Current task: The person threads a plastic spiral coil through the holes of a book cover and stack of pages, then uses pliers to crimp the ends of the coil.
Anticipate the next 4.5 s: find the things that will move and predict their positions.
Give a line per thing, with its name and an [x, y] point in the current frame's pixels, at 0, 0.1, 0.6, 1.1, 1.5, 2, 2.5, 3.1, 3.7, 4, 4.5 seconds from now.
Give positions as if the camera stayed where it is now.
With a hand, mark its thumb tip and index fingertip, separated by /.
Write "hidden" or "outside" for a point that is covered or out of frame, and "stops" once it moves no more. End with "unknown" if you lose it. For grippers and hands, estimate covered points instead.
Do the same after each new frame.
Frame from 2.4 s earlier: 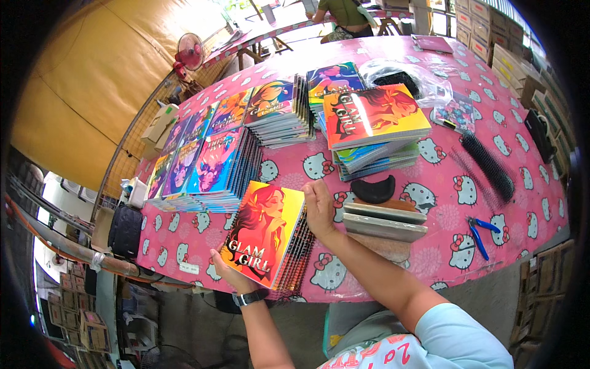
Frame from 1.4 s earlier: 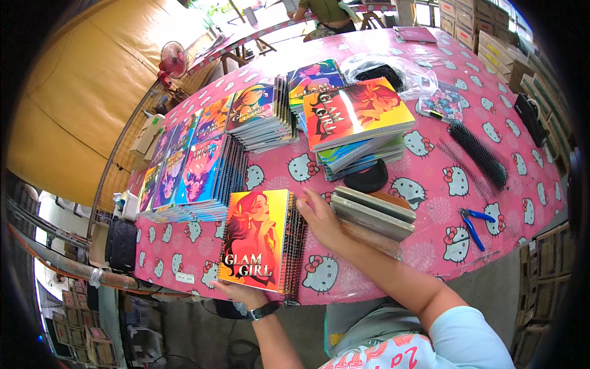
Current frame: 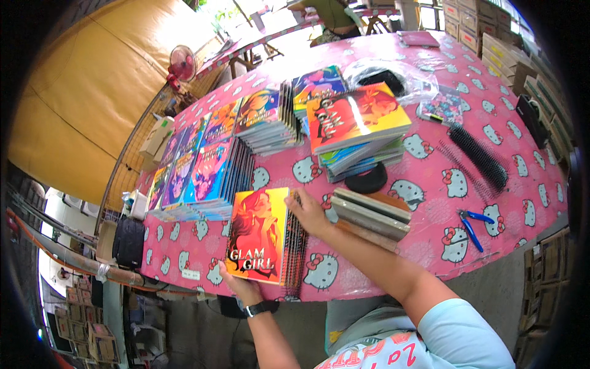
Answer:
orange Glam Girl notebook: [357, 116] [357, 116] [361, 113] [375, 199] [387, 200] [363, 222] [363, 223] [354, 222] [353, 226] [352, 229] [367, 240]
black plastic spiral coil: hidden hidden hidden hidden hidden [460, 162] [481, 150] [456, 233] [454, 238] [451, 248] [438, 260]
left hand: [218, 262]/[232, 246] [216, 269]/[227, 253] [285, 282]/[260, 272] [323, 195]/[311, 176] [332, 193]/[325, 176] [314, 211]/[312, 200] [395, 230]/[367, 199] [405, 238]/[404, 223] [401, 243]/[403, 230] [409, 246]/[409, 234] [419, 260]/[421, 245]
right hand: [283, 202]/[290, 194] [278, 217]/[285, 198] [401, 110]/[405, 107] [413, 226]/[418, 216] [410, 238]/[411, 224] [456, 171]/[458, 164] [478, 157]/[473, 136] [431, 234]/[426, 220] [424, 245]/[419, 233] [423, 247]/[413, 220] [400, 270]/[385, 247]

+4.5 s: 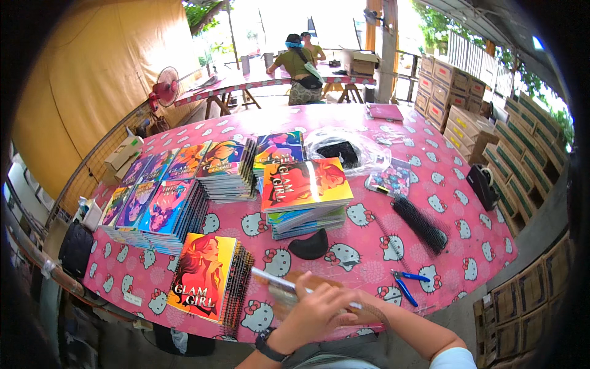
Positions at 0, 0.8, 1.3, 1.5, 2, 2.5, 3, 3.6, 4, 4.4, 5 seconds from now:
orange Glam Girl notebook: [304, 292] [318, 291] [314, 299] [314, 299] [309, 300] [313, 299] [312, 295] [327, 296] [326, 296] [325, 297] [331, 298]
black rubber pad: [310, 246] [317, 263] [342, 290] [348, 300] [354, 298] [350, 294] [331, 301] [325, 276] [322, 286] [309, 271] [325, 266]
black plastic spiral coil: [373, 314] [391, 328] [397, 325] [397, 325] [390, 329] [383, 321] [369, 315] [358, 308] [351, 307] [338, 297] [339, 296]
left hand: [352, 311]/[354, 299] [366, 315]/[359, 309] [234, 321]/[219, 311] [280, 321]/[260, 302] [343, 322]/[332, 305] [327, 315]/[312, 288] [306, 299]/[257, 264] [305, 294]/[270, 266] [306, 293]/[273, 265] [306, 293]/[274, 266] [295, 284]/[288, 267]
right hand: [335, 321]/[321, 300] [325, 275]/[330, 249] [369, 299]/[351, 283] [395, 299]/[358, 297] [384, 319]/[362, 303] [359, 308]/[348, 292] [359, 303]/[335, 296] [342, 280]/[336, 272] [335, 283]/[323, 276] [326, 274]/[316, 271] [348, 273]/[347, 249]

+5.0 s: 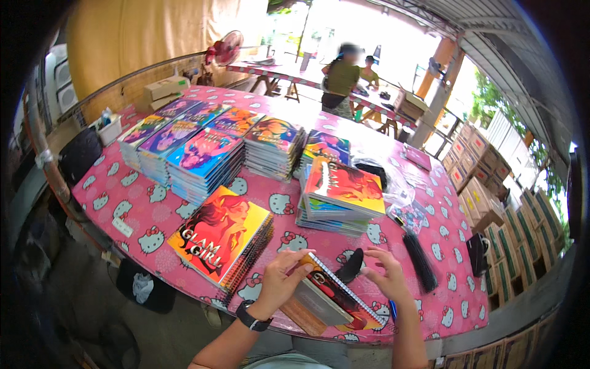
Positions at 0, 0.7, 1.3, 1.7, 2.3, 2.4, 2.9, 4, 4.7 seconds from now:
orange Glam Girl notebook: [339, 292] [355, 291] [349, 292] [329, 274] [213, 240] [213, 242] [221, 235] stops
orange Glam Girl notebook: [346, 185] [346, 185] [346, 185] [346, 185] [344, 186] [348, 184] [337, 270] [299, 288] [318, 281]
black plastic spiral coil: [350, 292] [363, 288] [354, 284] [333, 264] [241, 258] [240, 262] [250, 251] stops
black plastic spiral coil: [389, 259] [389, 259] [389, 259] [389, 259] [389, 259] [389, 259] [389, 259] [389, 259] [420, 280]
left hand: [313, 269]/[311, 251] [348, 292]/[348, 280] [351, 286]/[349, 272] [301, 264]/[300, 251] [259, 249]/[258, 208] [260, 247]/[258, 206] [272, 261]/[292, 222] [274, 255]/[271, 241] [361, 312]/[360, 278]
right hand: [358, 276]/[363, 254] [353, 297]/[364, 275] [357, 292]/[364, 281] [358, 265]/[370, 235] [374, 201]/[378, 202] [384, 202]/[387, 201] [371, 296]/[384, 293] [347, 307]/[344, 299] [404, 294]/[405, 276]

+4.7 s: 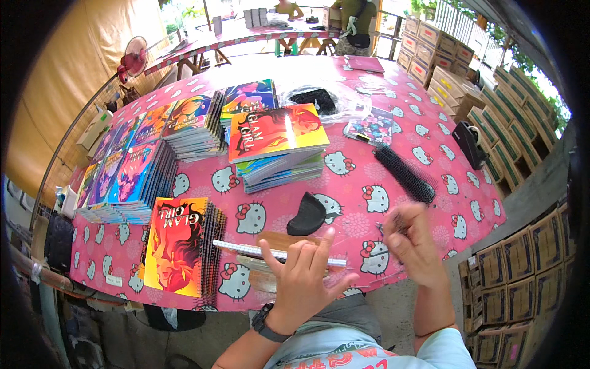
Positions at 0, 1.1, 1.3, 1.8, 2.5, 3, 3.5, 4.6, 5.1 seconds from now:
orange Glam Girl notebook: [279, 254] [279, 257] [280, 257] [279, 254] [279, 256] [276, 258] [277, 259] [284, 260] [293, 259]
black rubber pad: [308, 215] [308, 215] [308, 215] [306, 216] [314, 227] [330, 228] [352, 263] [311, 234] [312, 228]
black plastic spiral coil: [396, 226] [381, 270] [383, 269] [367, 279] [379, 287] [372, 282] [343, 277] [347, 274] [343, 270]
left hand: [345, 271]/[326, 235] [327, 274]/[329, 262] [332, 276]/[334, 261] [340, 278]/[336, 270] [341, 278]/[333, 270] [341, 283]/[336, 267] [317, 278]/[308, 252] [291, 264]/[248, 227] [285, 258]/[234, 230]
right hand: [389, 239]/[383, 214] [357, 281]/[345, 262] [353, 277]/[345, 251] [308, 233]/[306, 201] [311, 246]/[317, 214] [332, 239]/[329, 225] [367, 265]/[334, 259] [319, 247]/[312, 234] [326, 237]/[310, 232]

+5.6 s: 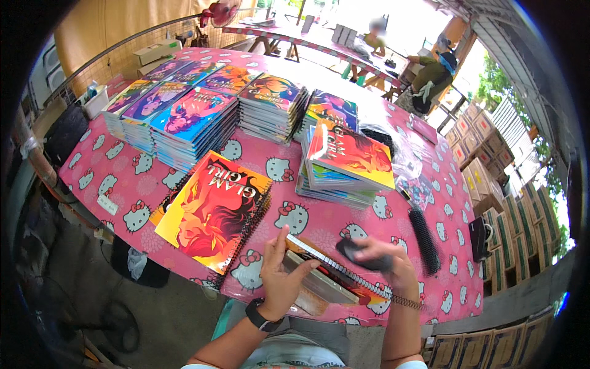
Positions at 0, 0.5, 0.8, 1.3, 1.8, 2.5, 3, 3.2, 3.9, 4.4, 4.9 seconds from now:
orange Glam Girl notebook: [336, 273] [335, 272] [333, 268] [333, 269] [337, 277] [236, 173] [208, 195] stops
orange Glam Girl notebook: [352, 154] [352, 154] [352, 154] [352, 154] [352, 154] [352, 154] [364, 149] [378, 170] [316, 261] [310, 258] [315, 260]
black rubber pad: [363, 255] [349, 250] [326, 235] [314, 230] [333, 234] stops
black plastic spiral coil: [367, 285] [356, 281] [347, 273] [342, 270] [362, 278] [194, 131] [177, 181] hidden hidden hidden hidden
left hand: [315, 261]/[283, 223] [310, 259]/[289, 223] [306, 255]/[289, 223] [296, 249]/[288, 224] [348, 278]/[348, 265] [159, 194]/[160, 186] [184, 214]/[146, 191] [283, 223]/[243, 175] [275, 252]/[264, 215] [282, 223]/[283, 214] [289, 228]/[273, 198]
right hand: [368, 262]/[345, 254] [354, 252]/[330, 242] [342, 252]/[325, 240] [325, 246]/[318, 229] [353, 289]/[364, 265] [432, 191]/[427, 181] [395, 172]/[402, 171] [402, 211]/[410, 204] [346, 289]/[347, 280] [416, 236]/[424, 232] [432, 235]/[438, 226]

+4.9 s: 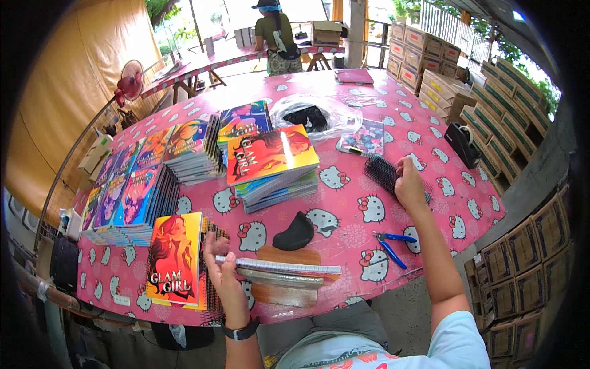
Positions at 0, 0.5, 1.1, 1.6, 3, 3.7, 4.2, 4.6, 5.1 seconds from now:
orange Glam Girl notebook: [278, 268] [278, 266] [276, 269] [278, 268] [274, 270] [274, 273] [274, 271] [288, 264] [297, 268]
black rubber pad: [295, 232] [295, 232] [295, 232] [295, 232] [346, 263] [330, 258] [319, 260] [301, 244] [295, 240]
black plastic spiral coil: [398, 175] [371, 263] [366, 269] [374, 276] [366, 284] [367, 281] [351, 285] [336, 273] [335, 269]
left hand: [233, 255]/[214, 237] [340, 278]/[325, 258] [324, 283]/[324, 273] [329, 280]/[327, 271] [322, 285]/[312, 273] [307, 286]/[295, 255] [300, 285]/[282, 250] [281, 269]/[226, 245] [281, 266]/[234, 247]
right hand: [398, 178]/[399, 166] [358, 265]/[347, 248] [347, 278]/[336, 269] [348, 283]/[333, 261] [369, 271]/[336, 265] [345, 268]/[324, 262] [329, 267]/[311, 259] [319, 256]/[309, 247] [314, 254]/[301, 242]

